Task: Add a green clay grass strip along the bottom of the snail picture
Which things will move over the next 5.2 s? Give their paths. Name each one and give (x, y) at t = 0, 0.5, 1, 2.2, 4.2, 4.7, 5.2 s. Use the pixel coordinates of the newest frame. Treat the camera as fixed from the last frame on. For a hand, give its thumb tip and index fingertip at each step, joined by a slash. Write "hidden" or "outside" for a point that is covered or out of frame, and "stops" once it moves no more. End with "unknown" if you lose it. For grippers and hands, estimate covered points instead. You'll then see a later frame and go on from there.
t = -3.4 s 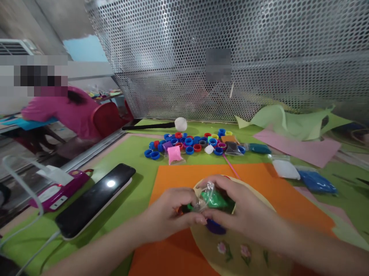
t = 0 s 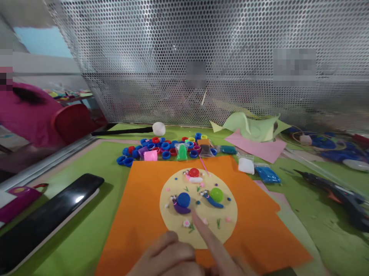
piece of green clay: hidden hidden (245, 227) hidden (182, 237) stops

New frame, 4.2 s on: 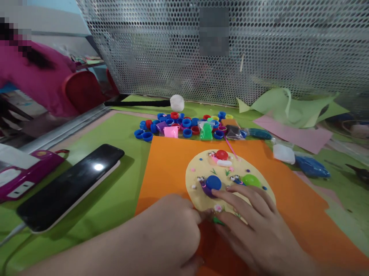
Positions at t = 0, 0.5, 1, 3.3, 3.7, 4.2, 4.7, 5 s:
piece of green clay: (218, 221) (219, 222) (218, 221) (221, 222) (228, 223) (221, 223) (223, 225) (226, 227)
right hand: (221, 215)/(218, 218) (230, 243)/(219, 219) (219, 241)/(208, 216) (277, 246)/(239, 228) (292, 260)/(250, 221) (276, 252)/(240, 227) (255, 268)/(231, 232) (260, 273)/(225, 247)

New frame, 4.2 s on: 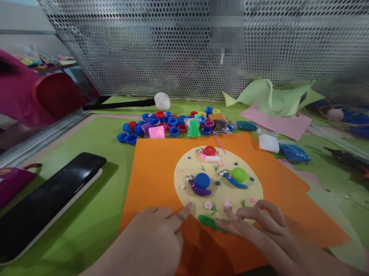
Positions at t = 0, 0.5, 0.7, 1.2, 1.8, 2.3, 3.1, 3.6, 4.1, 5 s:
piece of green clay: (211, 222) (213, 224) (214, 226) (201, 224) (221, 227) (235, 259) (259, 162) hidden hidden hidden
bag of white clay: (269, 143) (269, 143) (269, 143) (269, 143) (269, 143) (269, 143) (269, 143) (261, 139) (218, 165) (201, 184)
left hand: (173, 242)/(171, 249) (186, 270)/(175, 250) (184, 274)/(175, 249) (185, 273)/(178, 253) (186, 275)/(176, 245) outside/(175, 247) (184, 227)/(187, 224) (199, 213)/(195, 213) (197, 199)/(198, 186) (205, 208)/(172, 232)
right hand: (263, 244)/(229, 224) (245, 263)/(219, 231) (248, 269)/(213, 248) outside/(202, 233) (230, 258)/(210, 247) (246, 259)/(234, 243) (272, 162)/(253, 162) (259, 137)/(264, 131) (231, 169)/(218, 152) (223, 194)/(239, 220)

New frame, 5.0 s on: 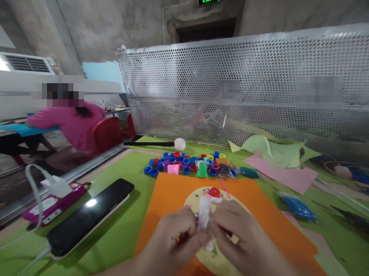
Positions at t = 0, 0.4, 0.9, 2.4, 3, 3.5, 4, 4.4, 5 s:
bag of white clay: (204, 212) (202, 219) (211, 220) (209, 235) (219, 232) (215, 247) (220, 234) (227, 261) (248, 194)
small piece of white clay: hidden hidden hidden hidden (200, 223) (196, 219) (192, 216) (195, 230) (194, 216)
left hand: (205, 229)/(183, 243) (195, 223)/(193, 247) (191, 218)/(202, 217) (200, 235)/(200, 232) (189, 233)/(198, 225) (197, 247)/(199, 247) (208, 232)/(194, 218) (205, 242)/(194, 233) (198, 216)/(197, 222)
right hand: (217, 220)/(226, 240) (202, 225)/(202, 196) (218, 225)/(214, 214) (211, 237)/(211, 230) (228, 236)/(227, 231) (218, 239)/(219, 237) (204, 266)/(215, 229) (212, 231)/(221, 249) (241, 175)/(251, 189)

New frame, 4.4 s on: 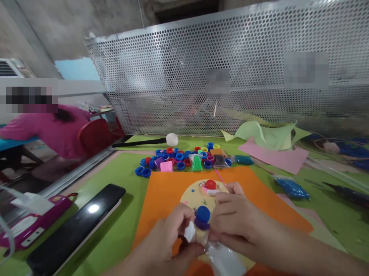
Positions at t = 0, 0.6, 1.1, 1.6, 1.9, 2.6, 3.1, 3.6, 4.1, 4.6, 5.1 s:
piece of green clay: hidden hidden (216, 199) (213, 211) (208, 215) (207, 223) (209, 218) (211, 211) (209, 215) (214, 215) (214, 229)
bag of white clay: (225, 259) (243, 183) (243, 174) stops
small piece of white clay: (189, 232) (188, 216) (206, 213) hidden hidden hidden hidden hidden hidden hidden hidden
left hand: (200, 242)/(188, 235) (192, 215)/(192, 221) (206, 221)/(203, 222) (225, 214)/(214, 214) (215, 217)/(207, 225) (222, 230)/(225, 237) (219, 231)/(222, 219) (221, 229)/(227, 221) (219, 223)/(227, 227) (218, 221)/(229, 227) (222, 236)/(227, 255)
right hand: (207, 230)/(217, 248) (235, 165)/(246, 178) (216, 200)/(202, 188) (217, 211)/(201, 187) (218, 217)/(204, 212) (215, 225)/(198, 219) (220, 208)/(205, 192) (222, 203)/(208, 190) (231, 186)/(218, 184) (228, 206)/(217, 207) (218, 219)/(207, 222)

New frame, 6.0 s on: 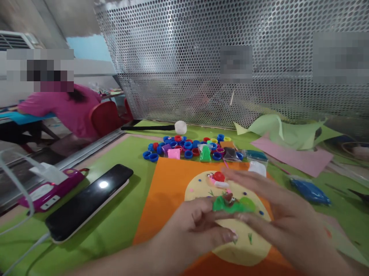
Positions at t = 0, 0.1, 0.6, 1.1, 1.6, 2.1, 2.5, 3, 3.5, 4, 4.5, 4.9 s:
piece of green clay: (227, 205) (224, 217) (225, 212) (225, 213) (226, 218) (220, 228) (223, 217) (228, 190) (226, 214) (227, 212) (229, 206) (227, 216)
left hand: (241, 236)/(242, 216) (240, 236)/(242, 238) (243, 236)/(246, 217) (237, 222)/(245, 229) (242, 230)/(251, 240) (253, 275)/(252, 212) (232, 226)/(209, 181) (216, 194)/(199, 172) (228, 222)/(208, 177) (232, 232)/(220, 191) (227, 208)/(218, 183) (231, 225)/(219, 179)
right hand: (237, 199)/(225, 175) (226, 213)/(213, 201) (233, 206)/(221, 179) (250, 183)/(241, 178) (237, 205)/(223, 208) (223, 231)/(209, 215) (237, 224)/(226, 218) (252, 180)/(256, 167) (232, 210)/(225, 210) (230, 206)/(220, 190) (238, 203)/(229, 180) (237, 203)/(219, 200)

